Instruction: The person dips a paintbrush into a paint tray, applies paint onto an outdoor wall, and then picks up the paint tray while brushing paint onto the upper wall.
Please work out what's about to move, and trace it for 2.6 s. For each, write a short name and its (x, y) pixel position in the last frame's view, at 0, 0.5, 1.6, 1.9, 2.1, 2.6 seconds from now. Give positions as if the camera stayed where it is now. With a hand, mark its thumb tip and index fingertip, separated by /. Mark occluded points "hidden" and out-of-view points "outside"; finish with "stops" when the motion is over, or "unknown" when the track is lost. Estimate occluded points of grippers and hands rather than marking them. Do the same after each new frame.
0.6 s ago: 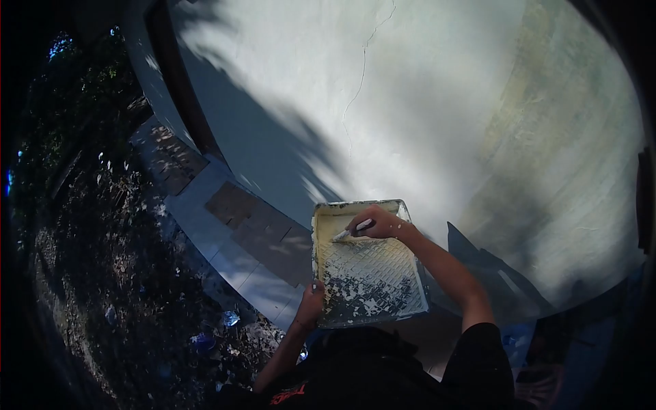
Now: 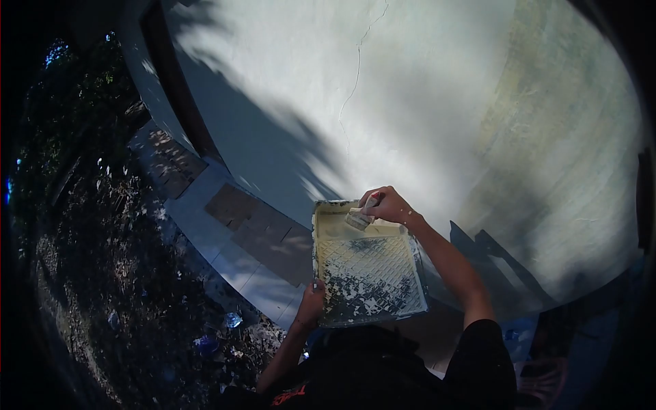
flat paintbrush with red-tipped handle: (363, 213) (350, 241) (516, 100) (579, 68) hidden (600, 104)
left hand: (320, 277)/(329, 283) (320, 276)/(329, 281) (318, 277)/(328, 279) (317, 282)/(329, 279) (318, 285)/(330, 280) (320, 297)/(328, 297)
right hand: (364, 213)/(362, 208) (350, 246)/(344, 241) (528, 92)/(525, 92) (586, 66)/(584, 61) unknown

